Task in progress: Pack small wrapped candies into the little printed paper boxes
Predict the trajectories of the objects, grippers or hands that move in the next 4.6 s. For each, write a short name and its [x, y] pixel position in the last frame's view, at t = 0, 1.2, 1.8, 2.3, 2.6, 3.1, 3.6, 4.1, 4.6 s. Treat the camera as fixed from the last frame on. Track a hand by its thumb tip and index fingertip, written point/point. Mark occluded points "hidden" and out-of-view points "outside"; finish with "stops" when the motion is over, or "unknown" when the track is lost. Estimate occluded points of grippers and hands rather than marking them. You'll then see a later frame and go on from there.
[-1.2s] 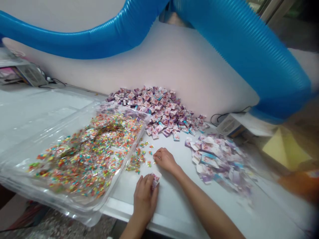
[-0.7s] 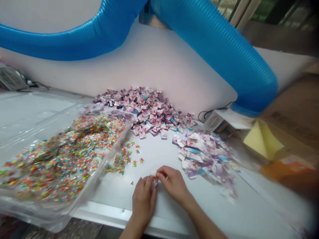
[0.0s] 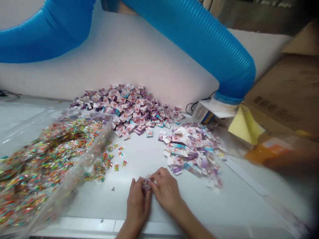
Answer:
small purple printed paper box: [147, 185] [134, 200] [138, 195] [136, 196] [136, 195] [137, 195] [134, 195] [138, 193] [147, 93]
left hand: [146, 190]/[144, 179] [136, 199]/[135, 199] [137, 195]/[137, 194] [135, 196]/[138, 192] [136, 198]/[137, 192] [130, 201]/[137, 194] [132, 198]/[136, 192] [131, 199]/[136, 192] [132, 193]/[133, 184]
right hand: [152, 182]/[150, 183] [139, 199]/[135, 200] [140, 197]/[138, 191] [140, 196]/[136, 203] [142, 196]/[141, 199] [146, 201]/[137, 195] [142, 200]/[136, 193] [146, 202]/[139, 189] [160, 132]/[159, 124]

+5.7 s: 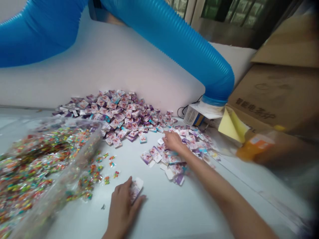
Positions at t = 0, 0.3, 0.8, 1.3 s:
small purple printed paper box: hidden hidden [138, 198] [125, 216]
left hand: [141, 194]/[132, 178] [141, 196]/[137, 180] [137, 205]/[135, 183] [131, 222]/[127, 203]
right hand: [163, 139]/[163, 134] [156, 131]/[158, 127] [148, 195]/[134, 189] [135, 226]/[126, 209]

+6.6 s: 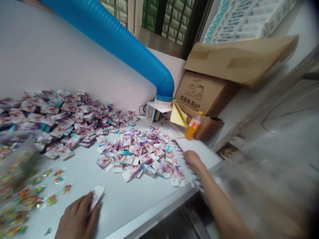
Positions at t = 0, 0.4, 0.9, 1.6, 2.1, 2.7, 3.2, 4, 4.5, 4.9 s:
long colorful nail sticker strip: [192, 169] [196, 173] [118, 228] [100, 237] outside outside [111, 209] [118, 196] stops
short yellow and red sticker piece: hidden hidden hidden hidden hidden [139, 160] [143, 160] [114, 219] [107, 224] [112, 219]
left hand: [99, 206]/[95, 195] [95, 210]/[87, 197] [112, 197]/[109, 185] [104, 228]/[105, 229] [107, 228]/[113, 204] outside [116, 185]/[115, 184] [111, 212]/[115, 218] [112, 220]/[113, 215] [110, 223]/[110, 218]
right hand: [184, 156]/[186, 154] [189, 146]/[190, 149] [130, 162]/[133, 163] [135, 154]/[139, 156] [134, 178]/[133, 187] [143, 159]/[147, 148] [147, 161]/[146, 149] [118, 204]/[117, 200] [115, 215]/[110, 219] [119, 204]/[118, 209]

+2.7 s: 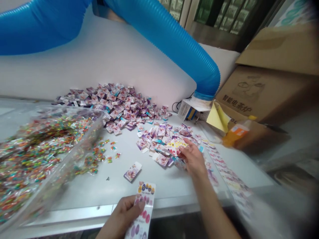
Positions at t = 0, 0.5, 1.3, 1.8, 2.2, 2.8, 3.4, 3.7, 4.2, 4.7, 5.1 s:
long colorful nail sticker strip: [142, 211] [152, 178] [155, 171] stops
short yellow and red sticker piece: [175, 147] [180, 148] [157, 184] [151, 186] [154, 184] [157, 182] [155, 187] [150, 186] [149, 192] [149, 191] [145, 189]
left hand: [147, 199]/[146, 213] [156, 162]/[153, 161] [158, 177]/[157, 184] [155, 185]/[154, 182] [154, 185]/[151, 183] [157, 195]/[153, 187] [154, 190]/[154, 186] [155, 186]/[152, 182] [149, 182]/[144, 173] [153, 184]/[148, 186] [147, 178]/[147, 185]
right hand: [180, 147]/[183, 139] [185, 150]/[184, 139] [160, 175]/[158, 172] [157, 182]/[152, 183] [160, 176]/[157, 179] [159, 170]/[159, 174] [159, 176]/[156, 181] [156, 185]/[149, 181] [152, 185]/[151, 187] [155, 185]/[151, 188] [152, 188]/[148, 189]

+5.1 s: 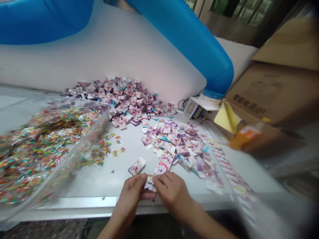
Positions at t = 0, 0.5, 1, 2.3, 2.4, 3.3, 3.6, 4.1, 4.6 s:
small purple printed paper box: [137, 166] [137, 166] [137, 166] [137, 166] [137, 166] [142, 166] [141, 171] [133, 174] [119, 179]
short yellow and red sticker piece: [151, 184] [153, 187] [154, 185] [150, 186] [150, 187] [155, 161] [147, 167] [139, 170] [122, 174]
left hand: [153, 174]/[152, 181] [153, 178]/[153, 180] [150, 178]/[151, 185] [148, 185]/[149, 183] [146, 186]/[148, 182] [138, 172]/[142, 161] [138, 177]/[141, 163] [134, 184]/[139, 170] [120, 185]/[120, 171]
right hand: [157, 184]/[153, 185] [156, 181]/[156, 186] [155, 180]/[156, 183] [153, 185]/[151, 188] [154, 186]/[150, 188] [157, 161]/[157, 164] [151, 165]/[151, 170] [138, 172]/[140, 169] [123, 171]/[125, 172]

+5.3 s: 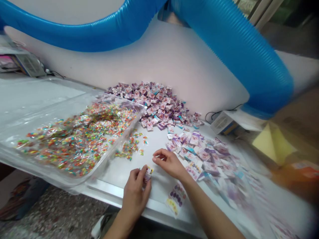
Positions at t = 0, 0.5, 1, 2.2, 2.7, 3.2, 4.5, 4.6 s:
small purple printed paper box: [148, 175] [156, 178] [158, 179] [156, 183] [155, 186] [155, 183] [153, 181] [152, 180]
small wrapped colorful candy: [155, 157] [157, 173] hidden hidden hidden hidden hidden hidden
left hand: [148, 180]/[147, 167] [155, 182]/[155, 169] [157, 182]/[158, 170] [156, 189]/[157, 181] [154, 183]/[151, 182] [154, 181]/[153, 180] [143, 186]/[154, 177] [144, 186]/[155, 175]
right hand: [152, 159]/[152, 157] [161, 172]/[155, 172] [162, 175]/[160, 174] [161, 186]/[160, 188] [158, 193]/[152, 186] [156, 184]/[153, 179] [158, 188]/[150, 178] [157, 188]/[150, 178]

